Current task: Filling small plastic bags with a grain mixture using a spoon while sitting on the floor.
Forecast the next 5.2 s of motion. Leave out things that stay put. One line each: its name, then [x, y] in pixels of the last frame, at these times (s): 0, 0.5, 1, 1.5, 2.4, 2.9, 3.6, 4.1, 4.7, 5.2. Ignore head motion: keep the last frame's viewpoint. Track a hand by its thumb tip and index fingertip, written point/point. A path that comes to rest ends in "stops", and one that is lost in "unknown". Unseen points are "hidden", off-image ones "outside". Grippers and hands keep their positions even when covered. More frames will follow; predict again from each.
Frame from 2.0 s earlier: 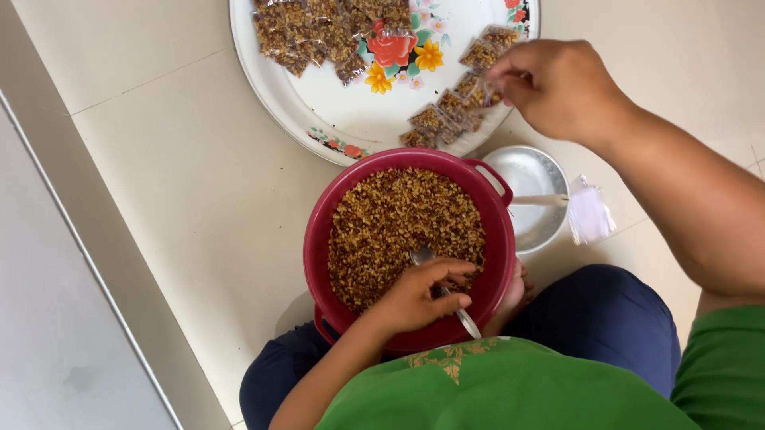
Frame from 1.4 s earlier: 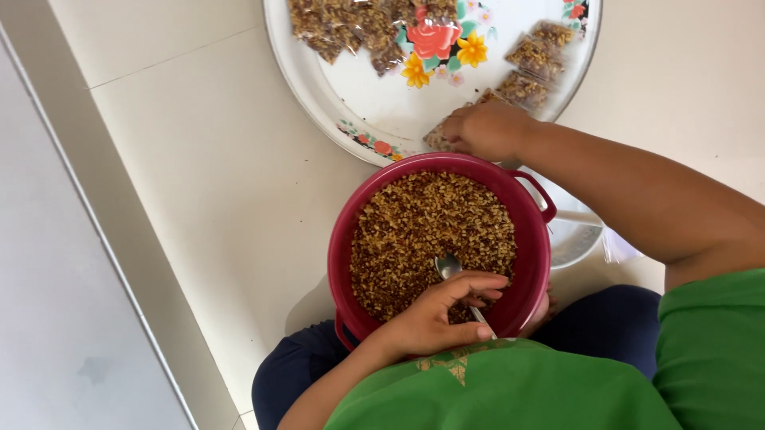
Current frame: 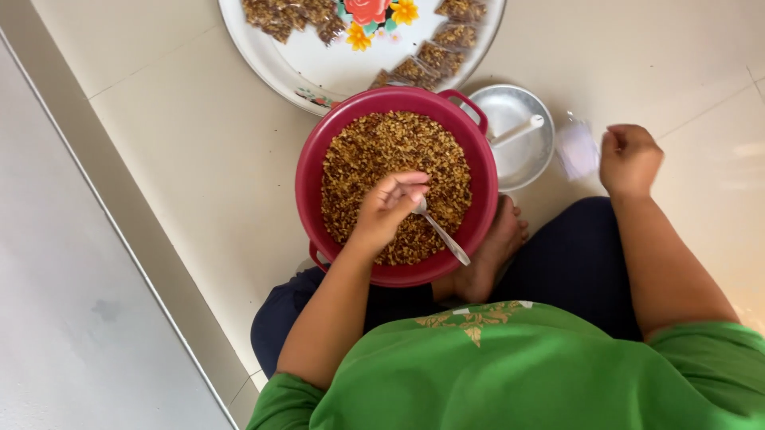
small clear plastic bag: hidden [577, 146] [578, 148] [578, 150] [615, 134] [579, 132] [431, 209] [434, 238] [435, 239] [436, 229]
left hand: [420, 197]/[426, 181] [392, 186]/[399, 169] [394, 186]/[400, 169] [396, 184]/[402, 167] [400, 188]/[407, 170] [413, 197]/[419, 177] [426, 200]/[425, 190] [427, 201]/[426, 196] [429, 211]/[433, 216] [442, 242]/[453, 200]
right hand: [610, 140]/[607, 135] [575, 160]/[599, 138] [590, 158]/[604, 138] [581, 154]/[599, 141] [623, 138]/[633, 138] [580, 142]/[635, 103] [446, 227]/[444, 187] [438, 213]/[431, 195] [441, 242]/[439, 234] [447, 231]/[435, 225]

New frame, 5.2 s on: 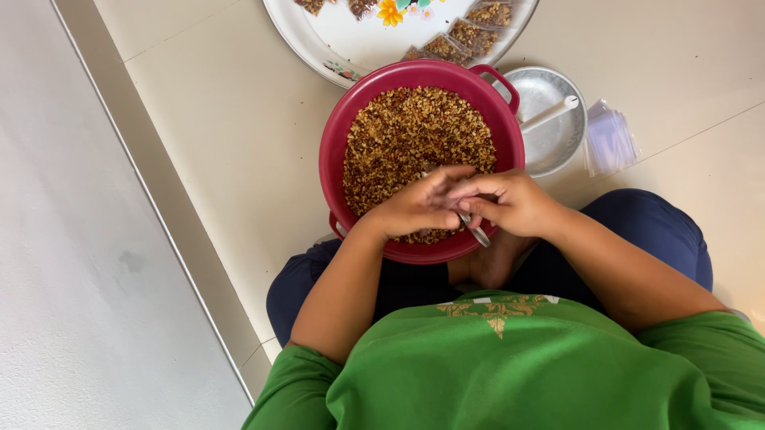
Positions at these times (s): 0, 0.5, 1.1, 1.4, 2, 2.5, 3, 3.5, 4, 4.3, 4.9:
metal spoon: [467, 222] [467, 222] [467, 222] [467, 222] [467, 222] [467, 222] [467, 184] [512, 183] [490, 173] [521, 135] [465, 126]
small clear plastic bag: [454, 205] [451, 204] [444, 188] [441, 179] [438, 172] [434, 164] [432, 165] [430, 166] [428, 169] [426, 171] [421, 172]
left hand: [460, 217]/[473, 176] [463, 229]/[468, 187] [461, 201]/[460, 165] [457, 191]/[455, 151] [451, 183]/[450, 141] [446, 179]/[434, 133] [442, 179]/[434, 132] [444, 181]/[437, 136] [446, 186]/[451, 153] [449, 182]/[447, 147] [445, 180]/[436, 139]
right hand: [465, 208]/[453, 202] [465, 221]/[455, 211] [467, 197]/[458, 182] [459, 188]/[448, 178] [458, 185]/[449, 173] [480, 217]/[463, 215] [471, 193]/[469, 192] [555, 192]/[552, 186] [531, 166]/[527, 165] [576, 148]/[563, 138] [492, 124]/[478, 122]

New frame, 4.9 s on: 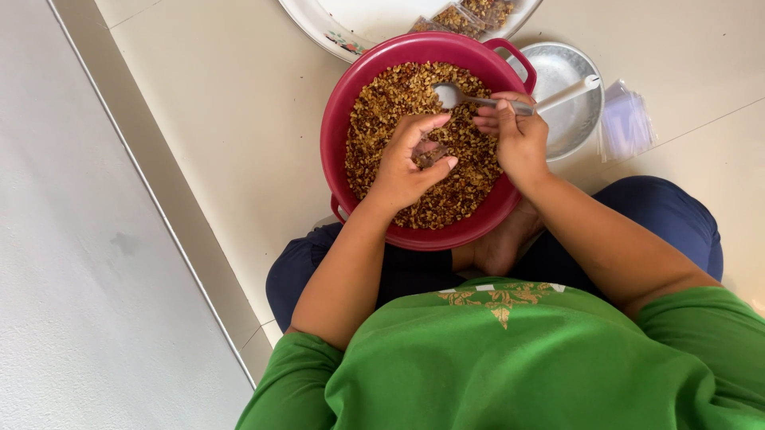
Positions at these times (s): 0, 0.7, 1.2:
metal spoon: [484, 102] [539, 90] [547, 121]
right hand: [507, 101]/[492, 98] [575, 80]/[554, 87] [593, 94]/[570, 109]

